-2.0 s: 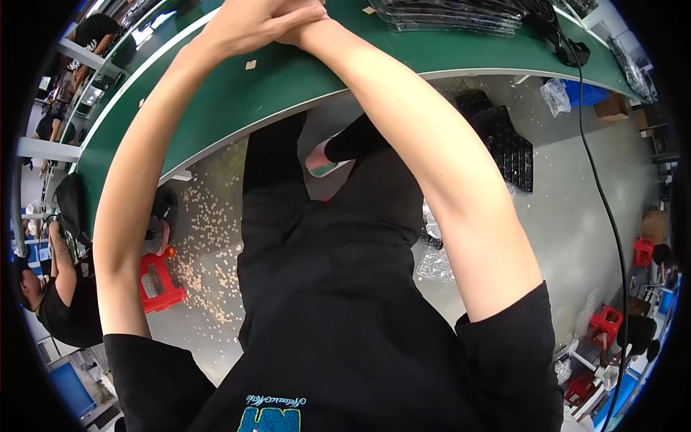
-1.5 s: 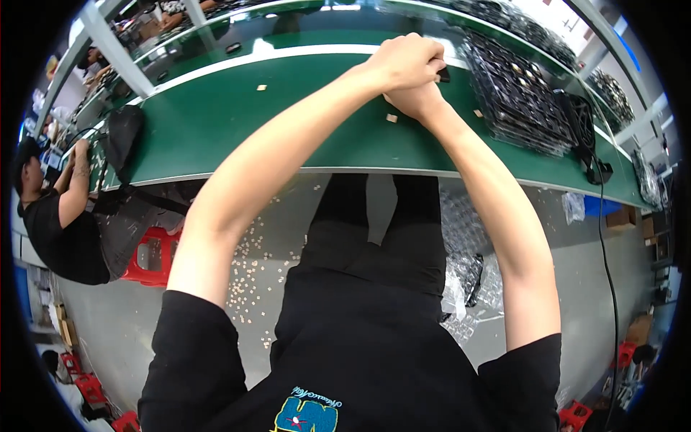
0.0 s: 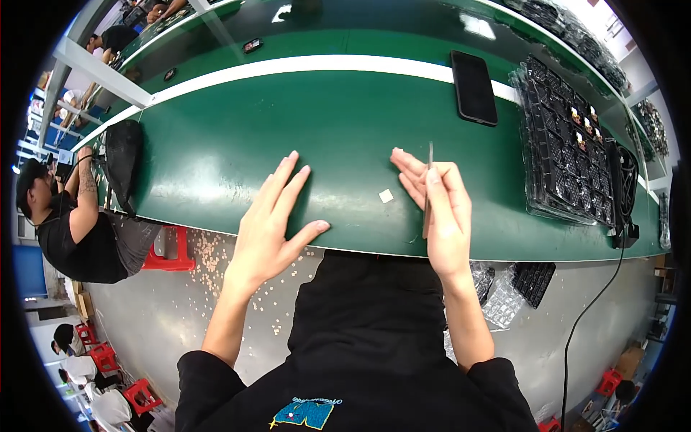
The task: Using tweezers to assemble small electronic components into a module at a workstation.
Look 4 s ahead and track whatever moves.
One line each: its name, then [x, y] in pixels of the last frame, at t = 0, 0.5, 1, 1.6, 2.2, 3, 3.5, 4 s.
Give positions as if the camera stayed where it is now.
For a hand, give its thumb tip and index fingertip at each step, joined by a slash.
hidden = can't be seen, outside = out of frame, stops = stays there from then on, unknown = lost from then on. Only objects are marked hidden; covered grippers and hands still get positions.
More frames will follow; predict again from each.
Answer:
metal tweezers: [429, 190] [483, 188] [459, 190] [441, 194] [444, 193] [432, 155] [416, 102] [435, 111]
black watch module with red circuit board: [253, 45] [253, 45] [253, 45] [253, 45] [253, 45] [253, 45] [328, 49] [382, 120]
small beige paper square: [398, 151] hidden hidden hidden [381, 205] hidden hidden hidden
left hand: [325, 224]/[306, 167] [388, 190]/[406, 155] [209, 247]/[204, 232] [382, 211]/[385, 180] [387, 272]/[395, 209] [299, 88]/[294, 71] [325, 58]/[336, 42] [376, 161]/[387, 119]
right hand: [435, 169]/[415, 176] [494, 172]/[474, 172] [467, 174]/[448, 178] [451, 178]/[431, 188] [451, 178]/[430, 181] [433, 162]/[432, 168] [415, 106]/[416, 113] [433, 114]/[430, 116]

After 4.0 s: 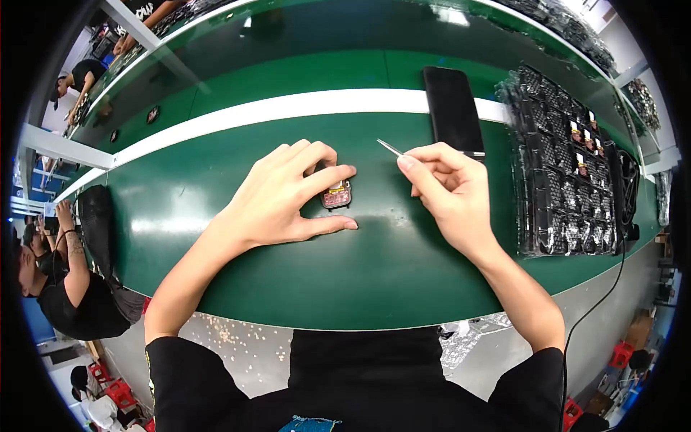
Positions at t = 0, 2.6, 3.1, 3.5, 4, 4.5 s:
metal tweezers: [404, 158] [382, 206] [380, 207] [384, 212] [383, 206] [368, 200]
black watch module with red circuit board: [336, 193] [335, 207] stops
left hand: [342, 222]/[349, 173] [322, 229]/[336, 190] stops
right hand: [402, 164]/[399, 164] [376, 207]/[369, 196] [378, 208]/[369, 199] [381, 209]/[373, 199] [381, 206]/[371, 192] [376, 205]/[365, 193]

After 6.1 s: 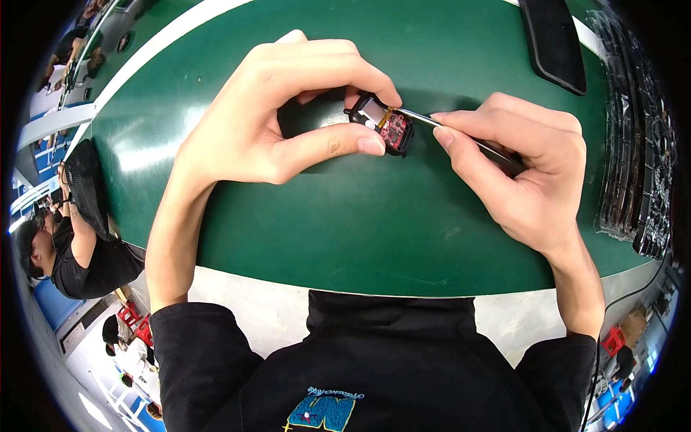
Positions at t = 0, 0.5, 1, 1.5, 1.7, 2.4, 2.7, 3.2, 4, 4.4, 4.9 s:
metal tweezers: [458, 134] [478, 108] [448, 86] [445, 77] [453, 101] [452, 89] [470, 89] [493, 91] [469, 130] [462, 123] [469, 117]
black watch module with red circuit board: [381, 123] [376, 116] [347, 74] hidden hidden hidden hidden hidden hidden hidden hidden
black watch module with red circuit board: outside outside outside outside outside outside outside [344, 52] [393, 119] [390, 119] [394, 106]
left hand: [362, 156]/[383, 101] [350, 151]/[383, 88] [357, 125]/[360, 40] unknown
right hand: [451, 136]/[442, 119] [468, 114]/[465, 102] [452, 94]/[444, 81] [452, 88]/[450, 94] [448, 93]/[456, 102] [448, 96]/[442, 81] [462, 94]/[458, 85] [479, 89]/[476, 76] [467, 128]/[463, 119] [456, 124]/[449, 112] [464, 121]/[457, 97]

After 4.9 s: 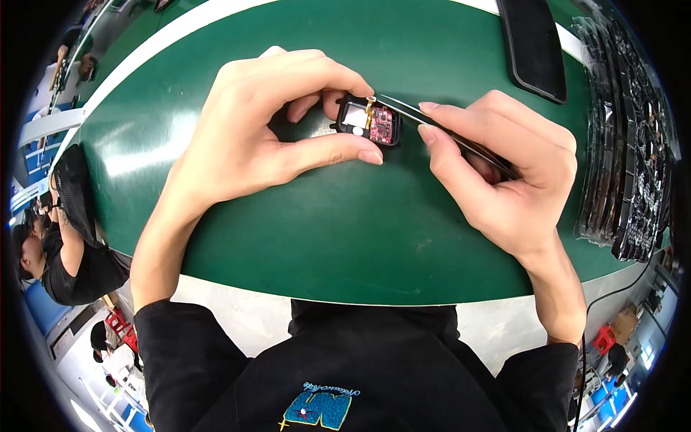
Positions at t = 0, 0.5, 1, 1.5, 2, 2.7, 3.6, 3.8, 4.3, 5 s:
metal tweezers: [443, 131] [436, 132] [433, 135] [434, 139] [439, 144] [461, 102] [452, 110] [442, 96] [450, 96] [470, 99]
black watch module with red circuit board: [369, 121] [369, 121] [358, 132] [361, 135] [364, 135] [358, 131] [639, 161] [657, 169] stops
black watch module with red circuit board: [110, 25] [110, 25] [110, 25] [110, 25] [110, 25] [110, 25] [110, 25] [110, 25] outside [363, 85]
left hand: [353, 163]/[364, 93] [351, 161]/[363, 92] [333, 183]/[354, 102] [344, 181]/[363, 112] [349, 177]/[364, 112] [345, 160]/[362, 103] [651, 164]/[663, 163] unknown
right hand: [439, 134]/[431, 112] [431, 128]/[418, 108] [429, 140]/[419, 123] [430, 145]/[418, 127] [432, 145]/[419, 128] [452, 102]/[447, 90] [431, 89]/[428, 84] [441, 100]/[430, 89] [443, 103]/[433, 90] [459, 101]/[454, 88]

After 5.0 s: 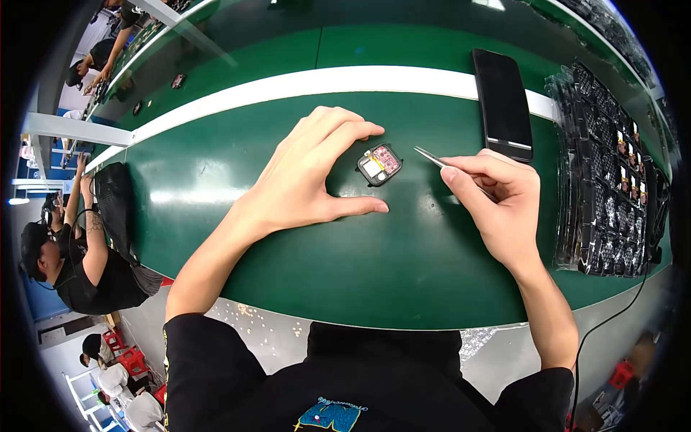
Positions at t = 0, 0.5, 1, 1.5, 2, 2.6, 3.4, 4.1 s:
metal tweezers: [453, 172] [451, 177] [446, 192] [438, 193] [437, 196] [434, 196] [436, 202] [433, 176]
black watch module with red circuit board: [379, 164] [381, 160] [391, 191] [390, 189] [390, 186] [382, 194] [384, 194] [370, 186]
left hand: [369, 203]/[379, 133] [365, 187]/[375, 141] [373, 214]/[394, 170] [368, 210]/[392, 166] [369, 206]/[387, 167] [356, 215]/[384, 173] [363, 213]/[384, 181] [368, 217]/[380, 165]
right hand: [445, 174]/[442, 165] [447, 180]/[443, 170] [441, 193]/[434, 184] [431, 192]/[427, 185] [431, 193]/[423, 178] [429, 200]/[422, 188] [429, 204]/[422, 195] [428, 176]/[425, 167]

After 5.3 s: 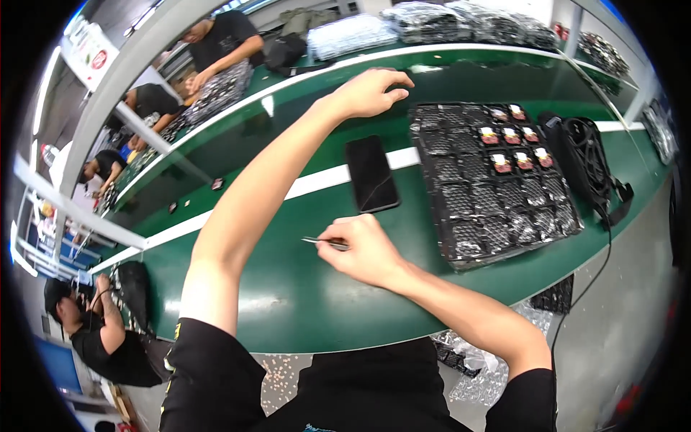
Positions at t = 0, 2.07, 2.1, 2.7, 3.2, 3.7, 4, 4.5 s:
metal tweezers: [326, 242] [330, 259] stops
black watch module with red circuit board: [217, 184] [280, 261] [281, 261] [287, 261] [288, 259] [285, 264] stops
left hand: [402, 96]/[407, 87] [297, 284]/[299, 252] [297, 284]/[299, 251] [296, 284]/[299, 249] [295, 277]/[296, 248] [290, 284]/[296, 252] stops
right hand: [321, 246]/[321, 242] [330, 262]/[324, 255] [330, 261]/[324, 256] [326, 258]/[321, 253] [326, 257]/[314, 248] [323, 261]/[318, 256] stops

